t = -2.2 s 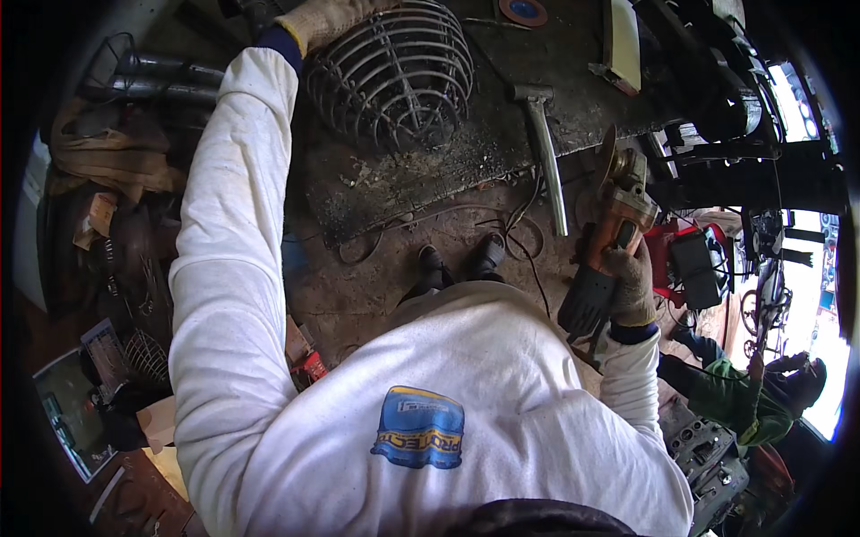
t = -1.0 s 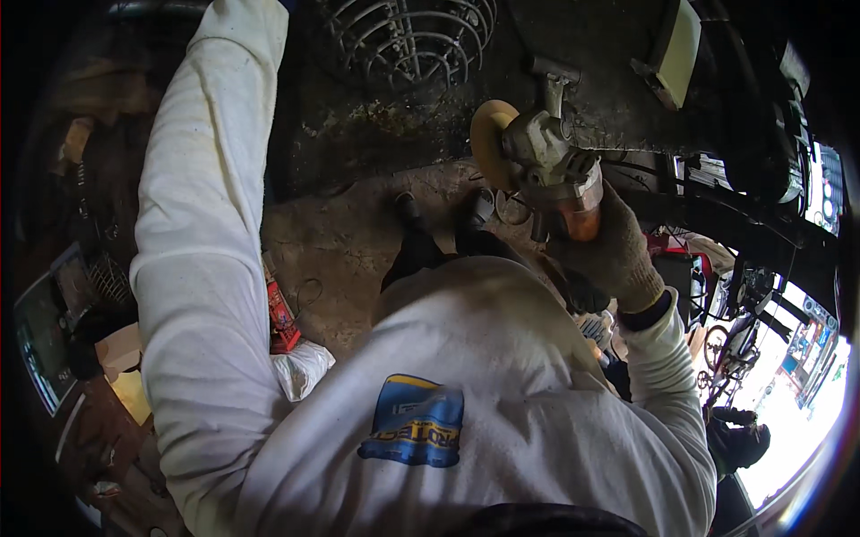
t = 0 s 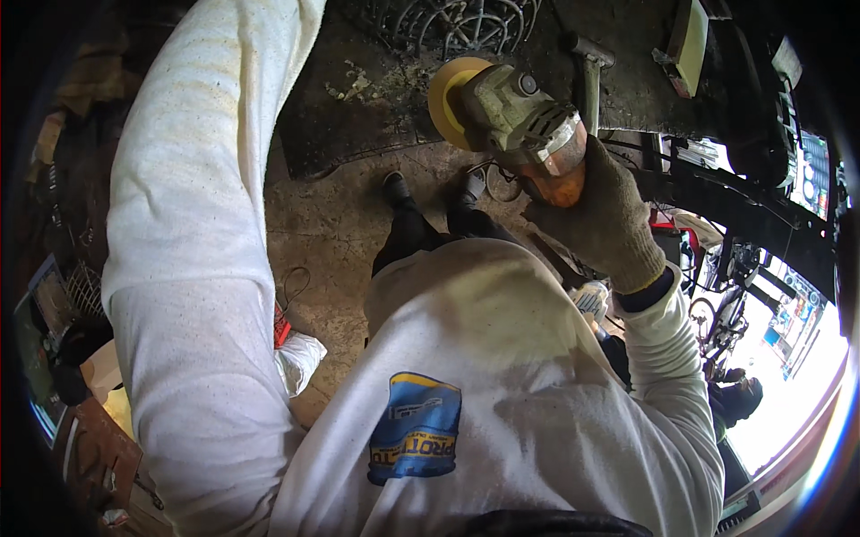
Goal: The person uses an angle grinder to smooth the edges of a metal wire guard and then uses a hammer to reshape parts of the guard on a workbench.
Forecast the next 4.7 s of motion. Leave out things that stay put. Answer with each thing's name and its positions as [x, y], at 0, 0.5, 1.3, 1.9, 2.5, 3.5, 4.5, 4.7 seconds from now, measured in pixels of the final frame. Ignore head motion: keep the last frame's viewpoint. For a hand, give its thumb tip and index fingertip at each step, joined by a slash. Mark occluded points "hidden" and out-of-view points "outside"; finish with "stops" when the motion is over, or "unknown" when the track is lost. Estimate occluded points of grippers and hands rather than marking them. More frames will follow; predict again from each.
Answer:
orange angle grinder: [528, 132] [516, 123] [508, 118] [512, 116] [514, 126] [509, 114] [520, 110] [522, 108]
domed metal wire guard: [457, 20] [471, 21] [469, 13] [466, 9] [471, 14] [470, 10] [470, 3] [476, 3]
right hand: [528, 202]/[558, 137] [523, 199]/[544, 135] [507, 195]/[541, 124] [518, 193]/[544, 120] [517, 205]/[548, 132] [517, 192]/[542, 127] [534, 184]/[545, 125] [526, 179]/[544, 120]

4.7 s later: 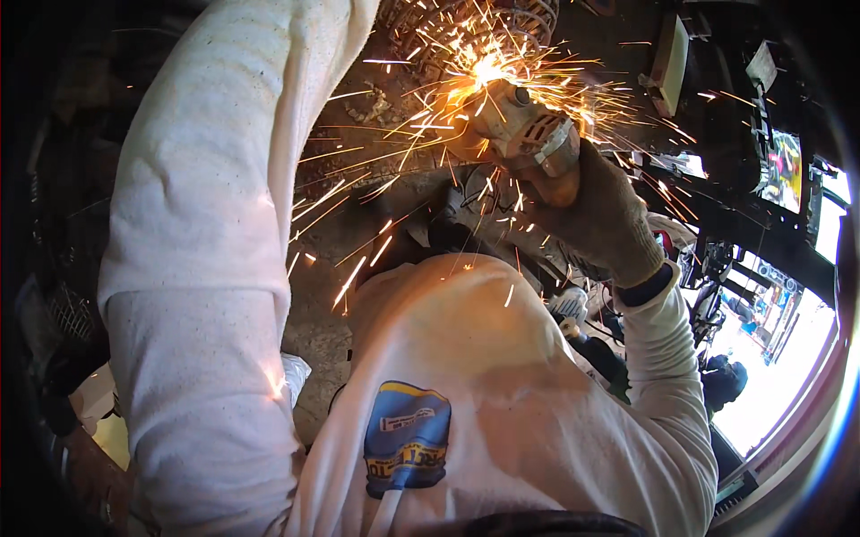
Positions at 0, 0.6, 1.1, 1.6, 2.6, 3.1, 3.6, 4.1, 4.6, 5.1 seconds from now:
orange angle grinder: [528, 134] [519, 134] [517, 131] [516, 149] [497, 136] [486, 131] [487, 133] [492, 163] [498, 147] [482, 137]
right hand: [532, 201]/[546, 145] [529, 207]/[548, 143] [520, 205]/[544, 142] [528, 224]/[542, 153] [505, 208]/[528, 141] [489, 208]/[513, 138] [490, 204]/[507, 138] [486, 242]/[520, 170] [483, 223]/[525, 159] [480, 213]/[513, 149]

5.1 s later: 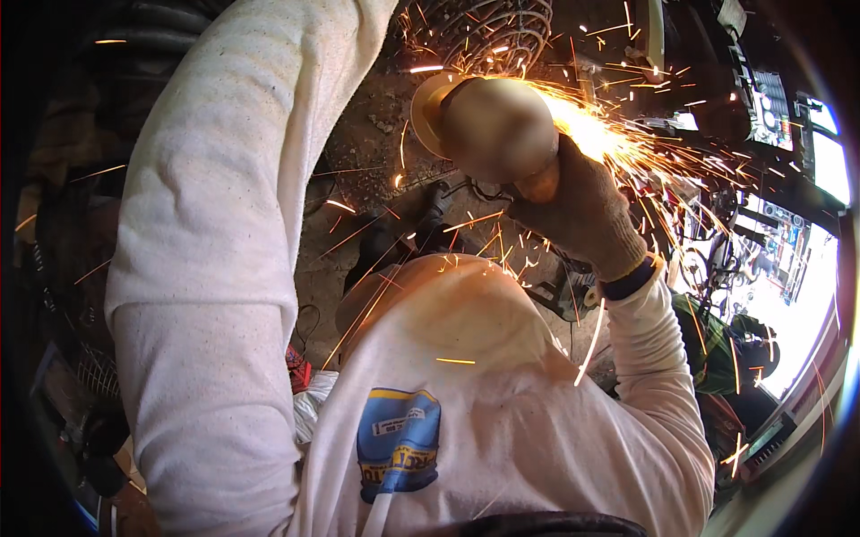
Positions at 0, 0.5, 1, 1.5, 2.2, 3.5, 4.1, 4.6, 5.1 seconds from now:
orange angle grinder: [504, 133] [511, 133] [534, 148] [503, 133] [501, 132] [502, 146] [496, 136] [499, 136] [487, 130]
right hand: [514, 204]/[533, 140] [518, 204]/[536, 141] [539, 223]/[549, 165] [512, 199]/[525, 133] [512, 209]/[527, 138] [504, 218]/[524, 147] [494, 208]/[519, 143] [499, 209]/[526, 140] [489, 200]/[511, 137]

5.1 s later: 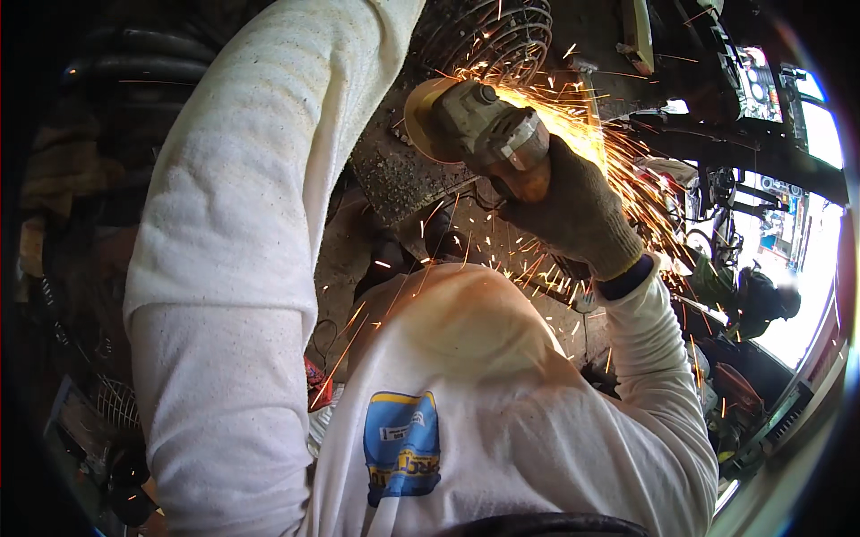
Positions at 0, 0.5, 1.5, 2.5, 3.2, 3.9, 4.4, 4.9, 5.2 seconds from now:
orange angle grinder: [497, 136] [521, 132] [500, 139] [497, 136] [502, 130] [528, 196] [555, 188] [552, 179] [551, 168]
domed metal wire guard: [484, 36] [502, 37] [481, 37] [482, 35] [476, 30] [458, 23] [406, 22] [418, 30] [449, 36]
right hand: [506, 203]/[519, 140] [525, 201]/[543, 140] [507, 211]/[526, 149] [503, 204]/[516, 138] [503, 200]/[521, 132] [524, 257]/[545, 193] [555, 248]/[565, 188] [559, 240]/[563, 179] [558, 231]/[565, 168]

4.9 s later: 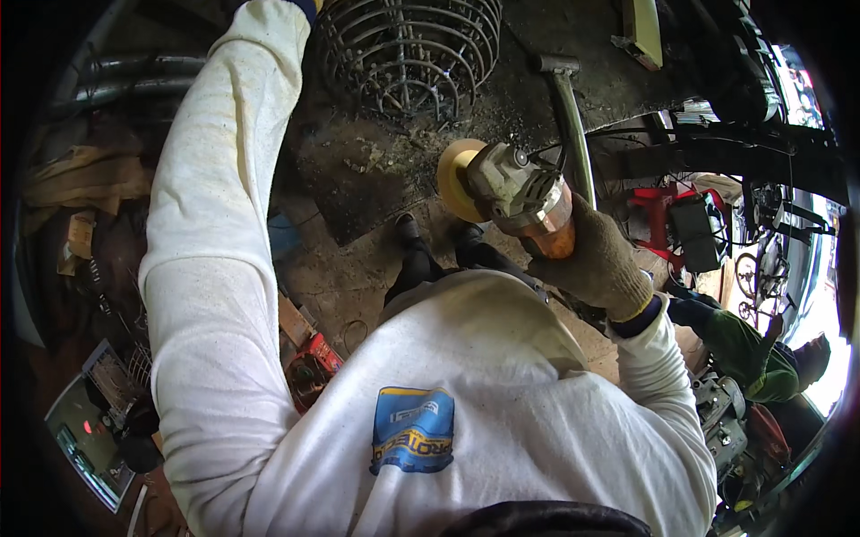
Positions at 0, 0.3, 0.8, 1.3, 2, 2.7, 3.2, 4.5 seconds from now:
orange angle grinder: [525, 196] [524, 185] [521, 160] [518, 156] [518, 154] [509, 152] stops
domed metal wire guard: [408, 51] [426, 56] [437, 62] [438, 64] [441, 61] [438, 57] stops
right hand: [527, 262]/[543, 197] [525, 252]/[543, 184] [531, 233]/[549, 167] [533, 227]/[546, 160] [535, 222]/[546, 158] [529, 223]/[530, 151] [527, 221]/[535, 150] [529, 216]/[533, 149]

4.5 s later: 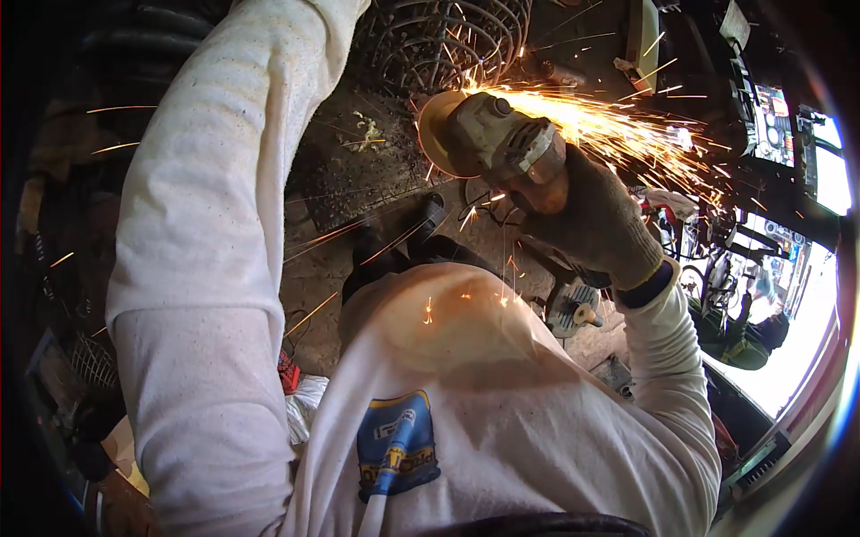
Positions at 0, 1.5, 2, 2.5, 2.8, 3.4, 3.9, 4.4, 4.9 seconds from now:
orange angle grinder: [512, 148] [526, 171] [534, 156] [530, 144] stops
right hand: [525, 217]/[533, 150] [536, 241]/[551, 175] [546, 226]/[559, 162] [546, 209]/[556, 147] [547, 206]/[558, 143] [553, 198]/[558, 145] [558, 202]/[563, 141] [554, 200]/[562, 142] [551, 196]/[559, 144]

